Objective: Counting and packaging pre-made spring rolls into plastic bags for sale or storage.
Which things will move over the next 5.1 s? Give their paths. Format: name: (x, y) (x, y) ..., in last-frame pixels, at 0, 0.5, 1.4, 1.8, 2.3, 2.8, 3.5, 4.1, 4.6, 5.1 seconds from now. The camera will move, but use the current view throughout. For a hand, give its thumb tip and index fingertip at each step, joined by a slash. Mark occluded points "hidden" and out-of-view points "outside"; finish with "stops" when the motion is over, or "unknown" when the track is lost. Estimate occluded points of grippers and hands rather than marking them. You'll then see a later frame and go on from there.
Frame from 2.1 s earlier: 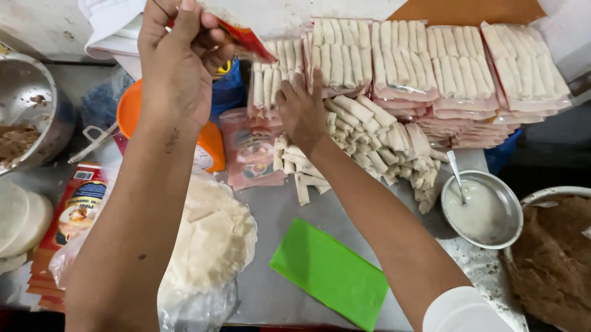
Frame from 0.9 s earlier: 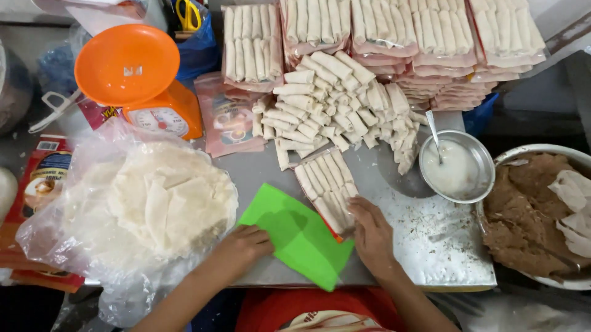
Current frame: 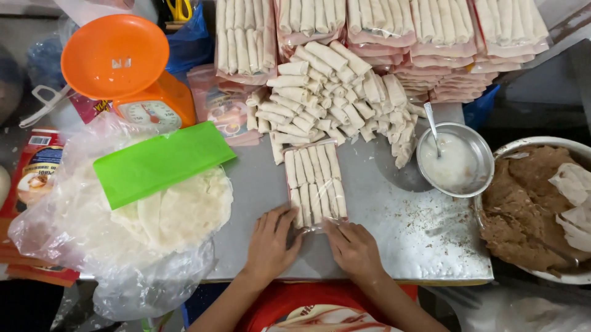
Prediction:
clear and red bag of spring rolls: (315, 186) (315, 186) (316, 185) (317, 185) (316, 185) (316, 186) (314, 183) (313, 185) (307, 203) (305, 205)
white spring roll: (315, 204) (320, 220) (387, 90) hidden hidden hidden hidden hidden hidden hidden
white spring roll: hidden hidden hidden hidden (385, 86) (330, 258) (315, 204) (315, 204) hidden hidden
left hand: (303, 233)/(297, 209) (311, 225)/(306, 204) (312, 227)/(307, 204) (312, 227)/(308, 203) (313, 227)/(307, 205) (312, 227)/(305, 203) (302, 227)/(307, 222) (299, 230)/(304, 233) (273, 246)/(278, 235) (276, 255)/(282, 249)
right hand: (331, 229)/(323, 220) (335, 240)/(326, 229) (389, 89)/(390, 80) (387, 95)/(389, 76) (384, 91)/(383, 91) (343, 268)/(340, 265) (319, 225)/(325, 211) (323, 221)/(320, 206) (288, 258)/(286, 237) (292, 245)/(293, 239)

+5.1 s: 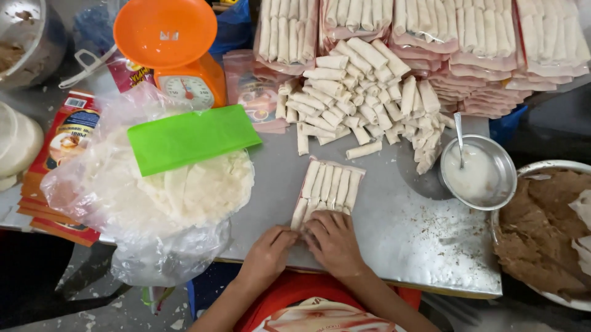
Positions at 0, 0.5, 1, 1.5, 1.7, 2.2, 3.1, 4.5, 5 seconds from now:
clear and red bag of spring rolls: (327, 196) (332, 193) (334, 187) (334, 187) (333, 187) (334, 187) (336, 190) (268, 247) (273, 220)
left hand: (291, 242)/(298, 238) (325, 229)/(327, 199) (314, 213)/(320, 185) (316, 211)/(322, 186) (316, 210)/(321, 186) (316, 210)/(323, 186) (317, 231)/(313, 204) (227, 271)/(225, 257) (228, 231)/(239, 240)
right hand: (307, 235)/(309, 229) (339, 241)/(336, 233) (328, 224)/(333, 220) (326, 211)/(331, 205) (328, 213)/(330, 199) (330, 216)/(328, 196) (324, 232)/(336, 195) (277, 281)/(268, 260) (372, 255)/(372, 240)

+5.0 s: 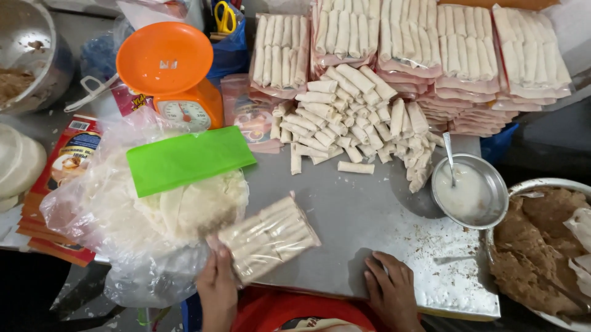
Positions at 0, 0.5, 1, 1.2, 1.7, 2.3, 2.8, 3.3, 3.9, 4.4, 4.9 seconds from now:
clear and red bag of spring rolls: (268, 238) (157, 51) (164, 57) (163, 56) (165, 57) (270, 5) (279, 39) stops
green plastic sheet: (190, 160) (190, 160) (190, 160) (190, 160) (190, 160) (190, 160) (190, 160) (190, 160) (262, 203) (308, 198) (308, 198)
white spring roll: (356, 168) (356, 168) (356, 168) (356, 168) (356, 168) (356, 168) (356, 168) (356, 168) (375, 170) (278, 208) (292, 233)
white spring roll: hidden hidden hidden hidden hidden hidden hidden hidden hidden (274, 127) (287, 224)
left hand: (222, 250)/(233, 258) (87, 41)/(101, 57) (81, 48)/(87, 65) (56, 72)/(68, 76) (113, 58)/(125, 81) (241, 4)/(253, 22) (273, 114)/(276, 121) (270, 110)/(272, 99) (229, 250)/(249, 236) (269, 116)/(277, 105) (284, 241)/(289, 220)
right hand: (367, 274)/(367, 259) (365, 274)/(366, 259) (366, 273)/(367, 259) (366, 274)/(366, 259) (366, 275)/(366, 260) (362, 273)/(365, 259) (364, 275)/(368, 262) (366, 268)/(366, 257) (384, 182)/(381, 169) (289, 217)/(283, 208) (304, 190)/(306, 190)

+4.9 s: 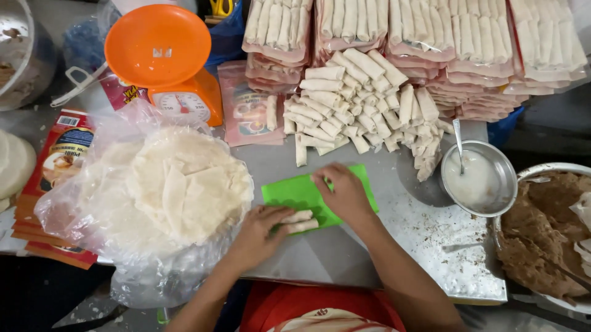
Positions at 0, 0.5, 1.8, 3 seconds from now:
white spring roll: (300, 226) (310, 228) (310, 232) (314, 239)
white spring roll: (295, 217) (309, 217) (307, 220) (314, 230)
white spring roll: (301, 150) (318, 174) (308, 207) (314, 221)
white spring roll: (272, 113) (272, 113) (265, 142) (265, 178)
white spring roll: hidden hidden (344, 165) (315, 199)
left hand: (292, 235)/(296, 212) (304, 236)/(307, 213) (258, 157)/(256, 139) (319, 244)/(313, 218)
right hand: (310, 181)/(313, 182) (329, 180)/(325, 174) (358, 177)/(356, 171) (330, 206)/(321, 194)

